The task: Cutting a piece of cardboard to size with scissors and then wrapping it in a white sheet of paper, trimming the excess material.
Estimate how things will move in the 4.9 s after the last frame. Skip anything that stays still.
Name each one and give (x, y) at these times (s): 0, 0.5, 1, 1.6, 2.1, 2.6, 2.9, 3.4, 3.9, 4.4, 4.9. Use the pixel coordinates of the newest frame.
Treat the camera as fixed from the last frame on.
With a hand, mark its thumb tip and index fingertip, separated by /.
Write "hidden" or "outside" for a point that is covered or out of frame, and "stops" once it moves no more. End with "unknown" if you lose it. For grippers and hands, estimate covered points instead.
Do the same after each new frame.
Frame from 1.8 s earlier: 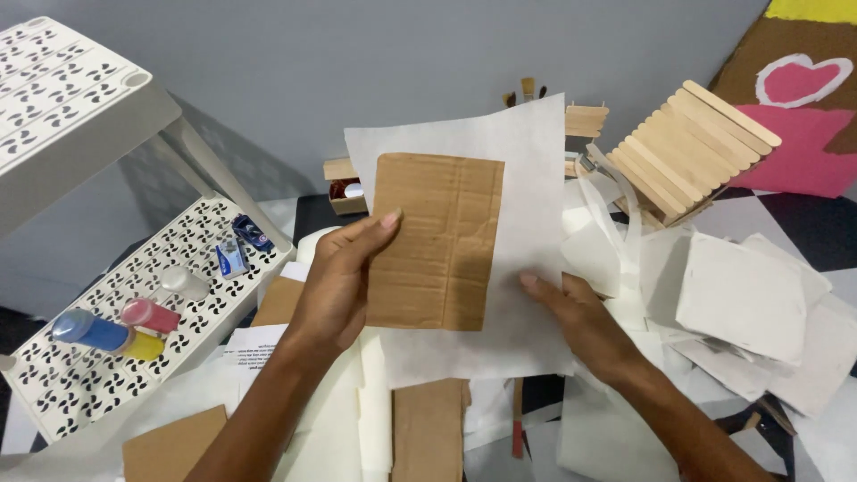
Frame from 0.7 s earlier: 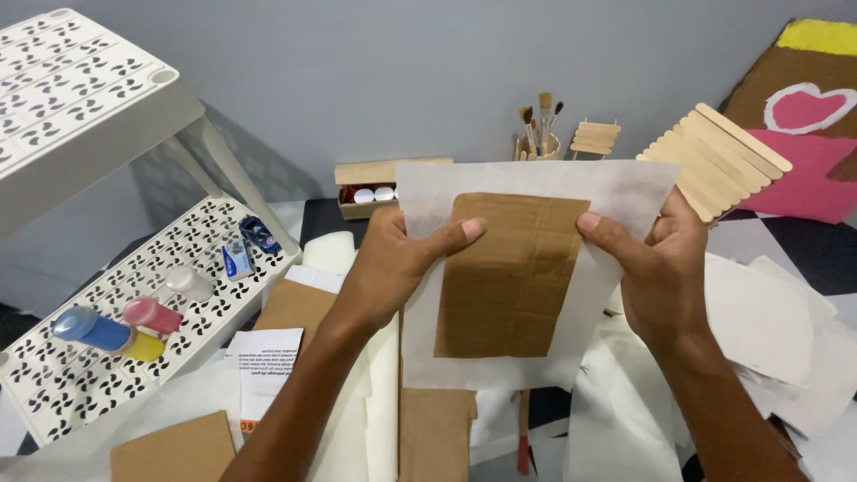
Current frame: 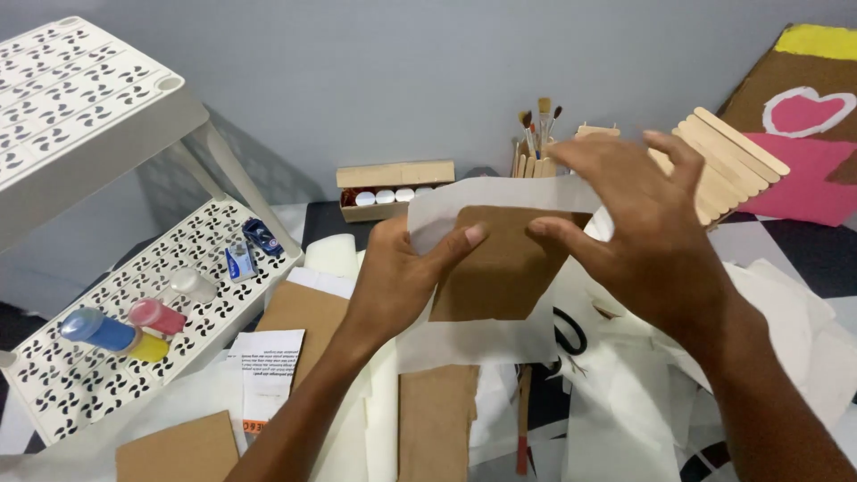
small brown cardboard piece with red stripe: (506, 265) (500, 270) (509, 266) (503, 272) (519, 288) (515, 287) (515, 252) (515, 182) (494, 147) (502, 167) (469, 200)
white wrapping sheet: (489, 340) (483, 349) (494, 356) (498, 364) (472, 243) (475, 244) (490, 208) (529, 169) (485, 140) (519, 155) (476, 177)
left hand: (481, 229)/(449, 258) (478, 230)/(452, 254) (488, 245)/(476, 248) (483, 241)/(465, 257) (499, 272)/(441, 290) (504, 272)/(449, 292) (418, 232)/(373, 194) (509, 272)/(475, 234) (490, 251)/(472, 227) (484, 240)/(478, 229) (421, 194)/(407, 167)
right hand: (531, 234)/(552, 159) (529, 221)/(534, 202) (541, 210)/(543, 201) (535, 210)/(543, 215) (564, 251)/(565, 247) (562, 260)/(595, 261) (579, 193)/(596, 231) (566, 279)/(552, 274) (533, 294)/(552, 287) (560, 250)/(548, 246) (556, 263)/(547, 256)

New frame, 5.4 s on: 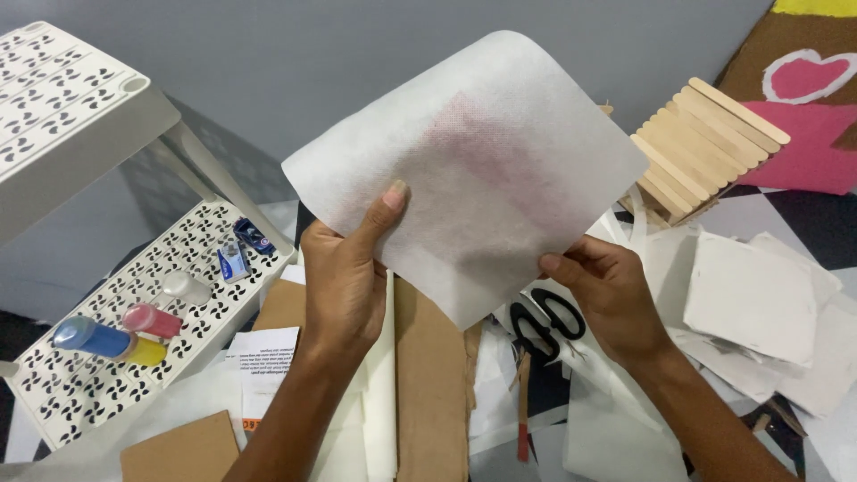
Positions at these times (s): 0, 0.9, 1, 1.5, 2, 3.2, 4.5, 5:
small brown cardboard piece with red stripe: (462, 191) (459, 192) (459, 193) (462, 197) (502, 181) (537, 196) (736, 451) (472, 277)
white wrapping sheet: (465, 174) (452, 185) (452, 190) (453, 186) (493, 176) (524, 178) (395, 232) (428, 237)
left hand: (405, 186)/(392, 168) (401, 187)/(379, 168) (401, 185)/(379, 166) (409, 188)/(388, 172) (467, 221)/(461, 193) (450, 217)/(447, 193) (381, 231)/(344, 188) (416, 258)/(432, 219)
right hand: (542, 257)/(532, 243) (532, 270)/(523, 251) (533, 271)/(526, 251) (523, 269)/(526, 247) (538, 262)/(540, 244) (641, 229)/(592, 213) (748, 427)/(740, 428) (522, 243)/(523, 217)

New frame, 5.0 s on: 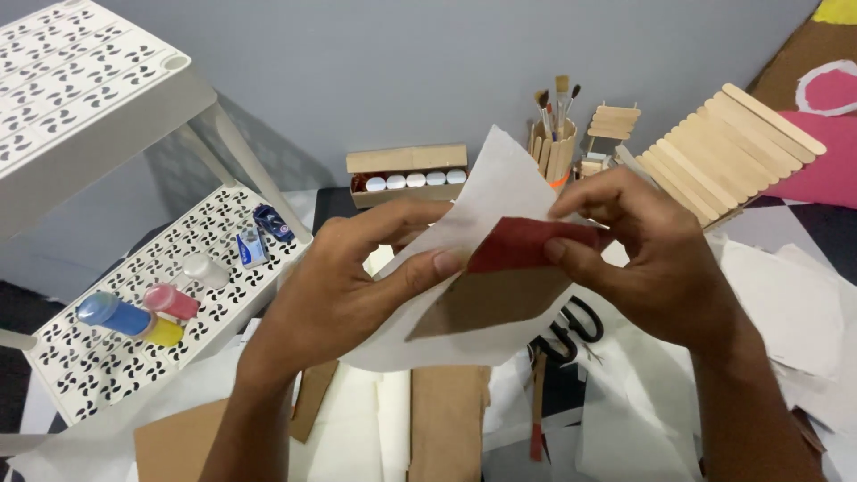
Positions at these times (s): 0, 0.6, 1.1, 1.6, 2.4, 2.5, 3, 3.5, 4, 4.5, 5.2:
small brown cardboard piece with red stripe: (506, 277) (519, 250) (519, 252) (523, 259) (525, 270) (524, 270) (532, 256) (554, 255) (548, 278) (534, 239) (512, 180)
white wrapping sheet: (462, 234) (462, 207) (473, 195) (473, 204) (476, 203) (475, 203) (529, 310) (524, 327) (529, 241) (540, 240) (498, 168)
left hand: (456, 254)/(471, 216) (473, 250)/(452, 229) (472, 241)/(452, 238) (468, 250)/(452, 241) (465, 254)/(467, 246) (466, 252)/(466, 247) (472, 244)/(476, 230) (483, 243)/(473, 234) (477, 273)/(480, 230) (460, 252)/(480, 243) (509, 279)/(512, 249)
right hand: (554, 245)/(557, 219) (553, 229)/(556, 185) (560, 240)/(564, 202) (568, 245)/(569, 211) (572, 248)/(568, 221) (573, 251)/(570, 219) (577, 248)/(593, 228) (596, 235)/(593, 215) (576, 248)/(586, 238) (598, 224)/(594, 179) (543, 239)/(526, 280)

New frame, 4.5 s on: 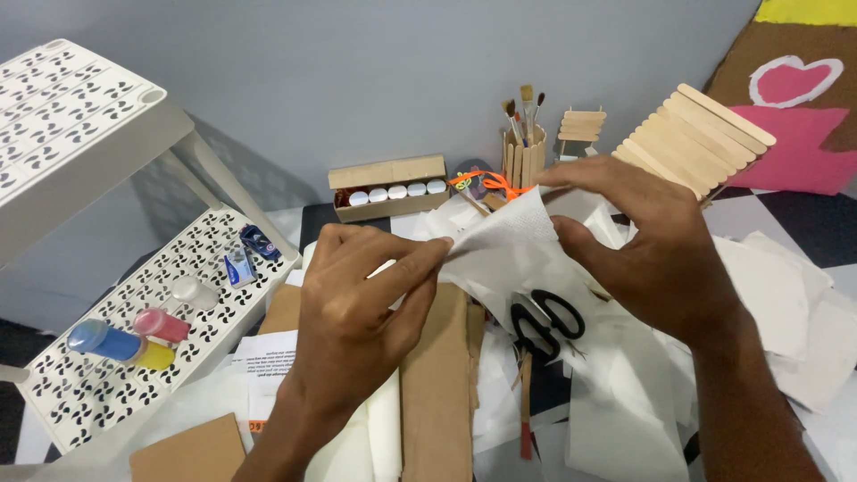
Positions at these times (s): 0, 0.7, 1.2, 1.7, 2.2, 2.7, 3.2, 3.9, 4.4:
small brown cardboard piece with red stripe: (496, 240) (472, 187) (480, 182) (475, 163) (446, 191) (439, 206) (359, 199) (358, 201) (369, 202)
white wrapping sheet: (502, 241) (457, 176) (464, 176) (459, 152) (417, 163) (410, 188) (329, 179) (325, 177) (335, 178)
black-handled scissors: (538, 315) (538, 315) (538, 315) (538, 315) (538, 315) (523, 310) (507, 304) (493, 284) (525, 283)
left hand: (429, 257)/(444, 246) (470, 278)/(474, 250) (485, 268)/(486, 255) (495, 278)/(493, 252) (426, 287)/(453, 302) (427, 289)/(430, 300) (367, 283)/(371, 283) (365, 288)/(370, 289) (375, 287)/(380, 288)
right hand: (557, 222)/(549, 181) (507, 240)/(495, 280) (517, 238)/(505, 276) (518, 224)/(507, 266) (488, 276)/(484, 311) (477, 282)/(479, 325) (516, 309)/(526, 318) (539, 307)/(519, 269) (526, 301)/(479, 292)

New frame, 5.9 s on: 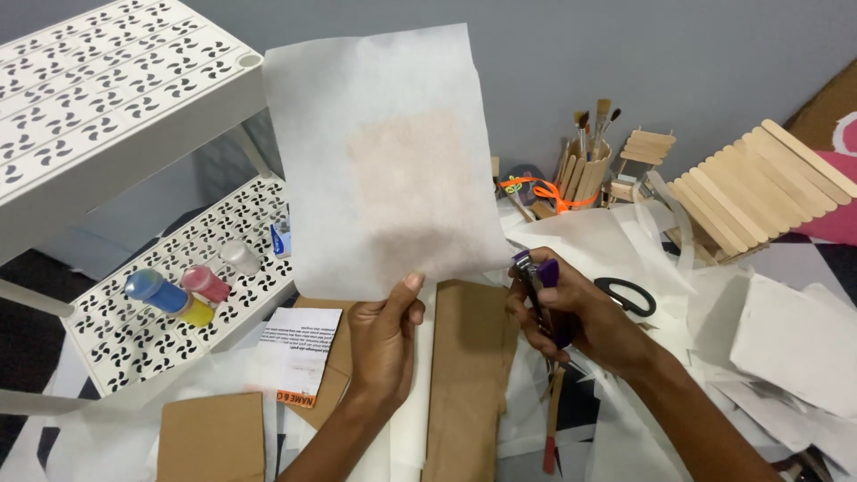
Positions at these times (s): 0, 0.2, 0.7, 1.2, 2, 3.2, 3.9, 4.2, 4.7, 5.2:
small brown cardboard piece with red stripe: (412, 194) (391, 189) (434, 216) (447, 221) (456, 227) (461, 215) (458, 219) (457, 221) (465, 221) (473, 220)
white wrapping sheet: (386, 163) (357, 162) (405, 181) (418, 185) (433, 198) (429, 198) (433, 208) (434, 210) (440, 211) (446, 205)
purple stapler: (541, 297) (537, 307) (492, 333) (498, 333) (509, 334) (553, 298) (505, 336) (504, 335) (506, 333) (517, 332)
left hand: (418, 277)/(402, 317) (407, 273)/(397, 304) (442, 295)/(447, 331) (454, 301)/(459, 350) (461, 307)/(452, 347) (446, 293)/(433, 267) (438, 290)/(420, 262) (441, 291)/(420, 265) (448, 295)/(433, 273) (453, 298)/(436, 271)
right hand: (540, 293)/(523, 285) (547, 278)/(513, 299) (495, 311)/(467, 316) (499, 304)/(475, 319) (495, 305)/(485, 336) (522, 281)/(545, 269) (500, 294)/(488, 312) (501, 296)/(489, 312) (497, 295)/(495, 326) (499, 298)/(503, 337)

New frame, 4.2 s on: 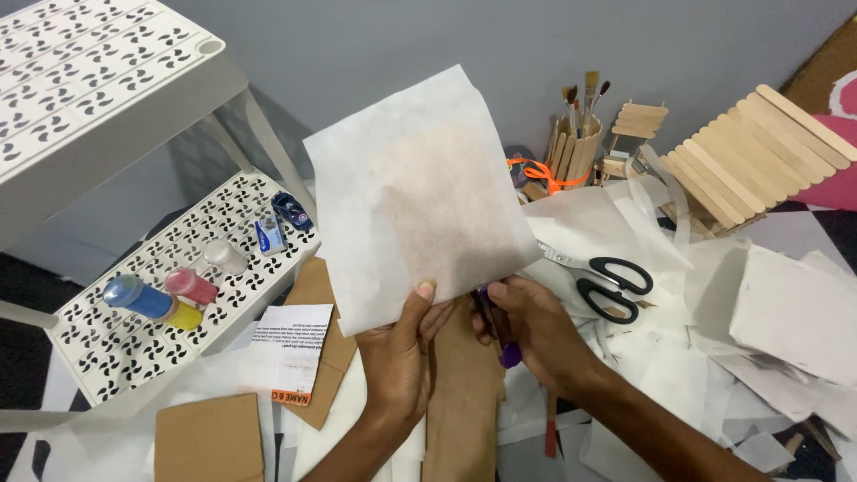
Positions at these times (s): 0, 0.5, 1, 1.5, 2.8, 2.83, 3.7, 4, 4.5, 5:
small brown cardboard piece with red stripe: (442, 210) (451, 210) (458, 208) (449, 208) (446, 229) (441, 229) (495, 250) (475, 225) (465, 237) (436, 228)
white wrapping sheet: (418, 201) (424, 201) (429, 195) (424, 181) (477, 171) (472, 173) (501, 209) (490, 189) (473, 202) (441, 182)
purple stapler: (497, 325) (499, 323) (510, 322) (575, 260) (637, 251) (650, 246) (629, 252) (598, 274) (585, 279) (592, 267)
left hand: (429, 285)/(407, 258) (437, 288)/(421, 266) (441, 291)/(424, 263) (418, 274)/(423, 265) (389, 264)/(398, 266) (387, 262)/(397, 264) (402, 269)/(418, 241) (493, 326)/(486, 282) (444, 286)/(427, 318) (408, 274)/(402, 262)
right hand: (491, 285)/(480, 302) (488, 285)/(487, 316) (490, 288)/(496, 327) (568, 225)/(563, 216) (613, 209)/(637, 200) (627, 203)/(651, 201) (578, 236)/(606, 211) (549, 249)/(581, 240) (534, 257)/(567, 248) (559, 230)/(569, 229)

